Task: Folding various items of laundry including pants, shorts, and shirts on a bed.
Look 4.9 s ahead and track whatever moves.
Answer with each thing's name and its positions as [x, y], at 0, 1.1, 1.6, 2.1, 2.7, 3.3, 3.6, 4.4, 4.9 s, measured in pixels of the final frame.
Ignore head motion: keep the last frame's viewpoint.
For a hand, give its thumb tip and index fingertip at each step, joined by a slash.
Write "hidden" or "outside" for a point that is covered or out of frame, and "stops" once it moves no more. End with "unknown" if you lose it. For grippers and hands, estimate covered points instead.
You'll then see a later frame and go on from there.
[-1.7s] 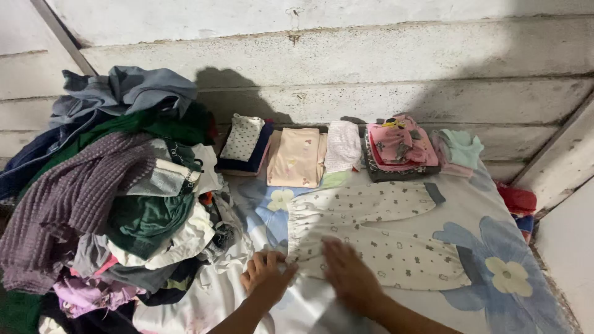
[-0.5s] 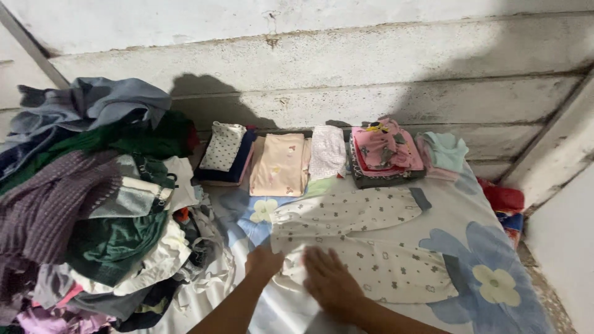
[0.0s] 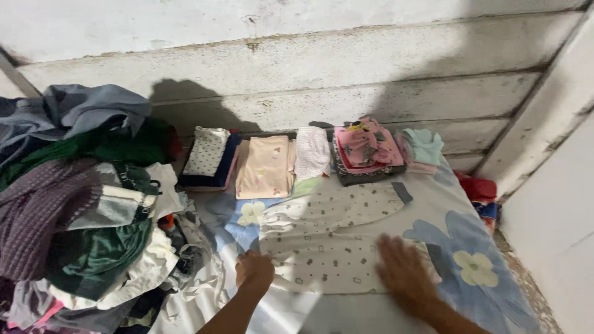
white patterned baby pants with grey cuffs: [342, 241] [341, 265] [339, 261] [333, 259] [341, 246] [331, 258] [335, 249] [340, 262] [350, 278]
left hand: [267, 260]/[255, 259] [270, 298]/[261, 303] [270, 235]/[259, 237] [264, 227]/[262, 236] [266, 229]/[265, 238] [265, 223]/[262, 234] [262, 223]/[261, 234] [270, 230]/[271, 230] [263, 269]/[259, 261]
right hand: [377, 269]/[378, 242] [435, 281]/[446, 275] [374, 200]/[378, 190] [339, 250]/[333, 222] [294, 246]/[290, 224] [333, 220]/[335, 201] [277, 260]/[274, 238] [395, 200]/[395, 188] [449, 263]/[458, 256]

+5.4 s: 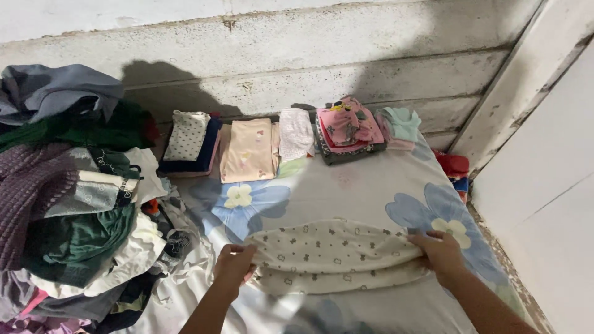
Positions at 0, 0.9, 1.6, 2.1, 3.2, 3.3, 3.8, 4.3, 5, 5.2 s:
white patterned baby pants with grey cuffs: [336, 255] [337, 264] [342, 258] [325, 210] [335, 204] [334, 202] [332, 209] stops
left hand: [255, 248]/[245, 251] [259, 263]/[241, 259] [265, 243]/[257, 243] [257, 212]/[246, 204] [307, 223]/[297, 205] [306, 226]/[291, 206] [303, 225]/[292, 206] [301, 228]/[290, 207] [334, 244]/[326, 214] [337, 248]/[327, 219]
right hand: [415, 234]/[427, 236] [427, 241]/[437, 246] [417, 238]/[419, 244] [395, 188]/[396, 183] [310, 230]/[304, 210] [318, 230]/[312, 203] [365, 207]/[364, 190] [394, 198]/[397, 176] [377, 217]/[373, 207] [365, 210]/[373, 191]

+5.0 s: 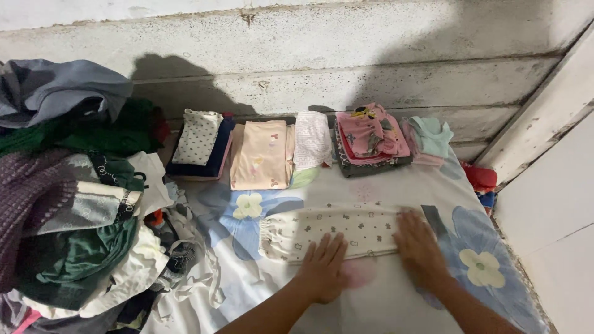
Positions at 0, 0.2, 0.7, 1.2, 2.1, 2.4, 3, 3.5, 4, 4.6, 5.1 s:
white patterned baby pants with grey cuffs: [348, 231] [348, 231] [347, 228] [354, 229] [346, 230] [347, 231] [346, 179] [346, 223] [342, 222] [346, 221] [349, 221]
left hand: [350, 272]/[343, 240] [353, 278]/[343, 241] [318, 258]/[300, 232] [297, 255]/[288, 226] [306, 257]/[294, 229] [281, 226]/[275, 209] [262, 184]/[263, 174] [265, 252]/[272, 250] [278, 220]/[247, 221] [276, 230]/[263, 232] [276, 233]/[267, 232]
right hand: [399, 244]/[394, 232] [385, 234]/[395, 213] [391, 231]/[395, 208] [302, 250]/[298, 224] [382, 226]/[385, 202] [410, 214]/[410, 198] [429, 175]/[435, 170] [426, 228]/[428, 221] [351, 234]/[353, 209] [331, 240]/[323, 219] [317, 257]/[318, 245]

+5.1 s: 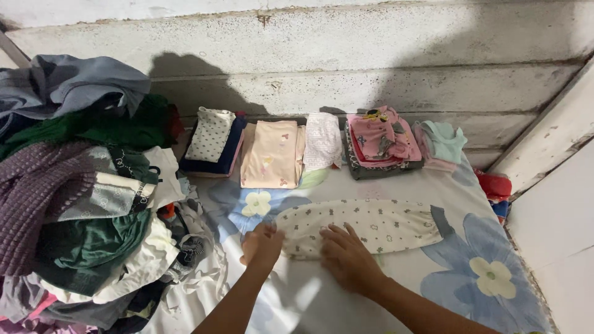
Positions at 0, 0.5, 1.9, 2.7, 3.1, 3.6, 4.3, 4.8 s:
white patterned baby pants with grey cuffs: [357, 227] [352, 227] [358, 232] [361, 205] [357, 238] stops
left hand: [284, 237]/[275, 236] [277, 228]/[274, 228] [286, 234]/[284, 212] [264, 210]/[280, 211] [301, 267]/[308, 256] [350, 274]/[349, 243] [345, 258]/[334, 229] [338, 254]/[336, 253]
right hand: [325, 263]/[325, 251] [320, 257]/[323, 252] [428, 223]/[438, 202] [445, 209]/[444, 201] [444, 238]/[443, 228] [430, 213]/[444, 202] [421, 226]/[430, 211] [424, 213]/[429, 208]

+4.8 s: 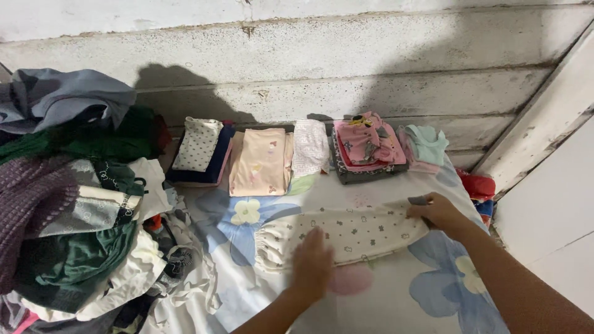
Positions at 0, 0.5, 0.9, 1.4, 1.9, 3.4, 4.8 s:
white patterned baby pants with grey cuffs: [343, 237] [317, 240] [303, 238] [295, 241] [294, 240] [236, 240] [307, 123]
left hand: [326, 254]/[324, 253] [280, 212]/[293, 218] [281, 238]/[277, 230] [266, 244]/[242, 230] [296, 265]/[280, 237] [232, 218]/[265, 215] [288, 130]/[288, 129]
right hand: [408, 210]/[413, 206] [319, 199]/[321, 197] [327, 212]/[321, 218] [324, 224]/[322, 213] [310, 247]/[308, 219] [255, 251]/[261, 244] [325, 122]/[323, 126]

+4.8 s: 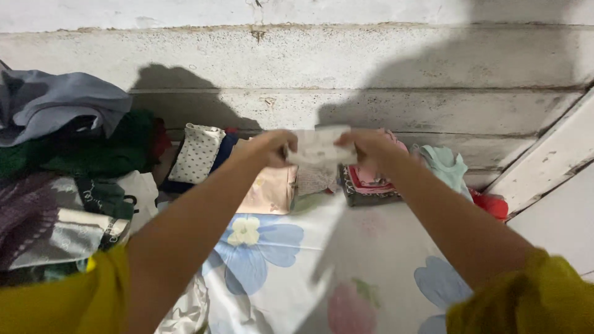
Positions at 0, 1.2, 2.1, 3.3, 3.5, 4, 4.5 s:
white patterned baby pants with grey cuffs: [319, 146] [317, 152] [319, 160] [314, 170] stops
grey and cream shorts with black waistband: [79, 218] [79, 218] [79, 218] [79, 218] [79, 218] [92, 203] outside
dark green shorts: [46, 274] [46, 274] [46, 274] [46, 274] [46, 274] [93, 264] [83, 260]
left hand: [296, 145]/[295, 144] [306, 171]/[305, 160] [300, 202]/[303, 184] outside/[207, 317] [116, 316]/[125, 298] outside outside
right hand: [338, 142]/[335, 145] [325, 161]/[328, 150] [331, 201]/[331, 187] [200, 328]/[186, 316] [109, 311]/[91, 302] [58, 224]/[79, 194] outside

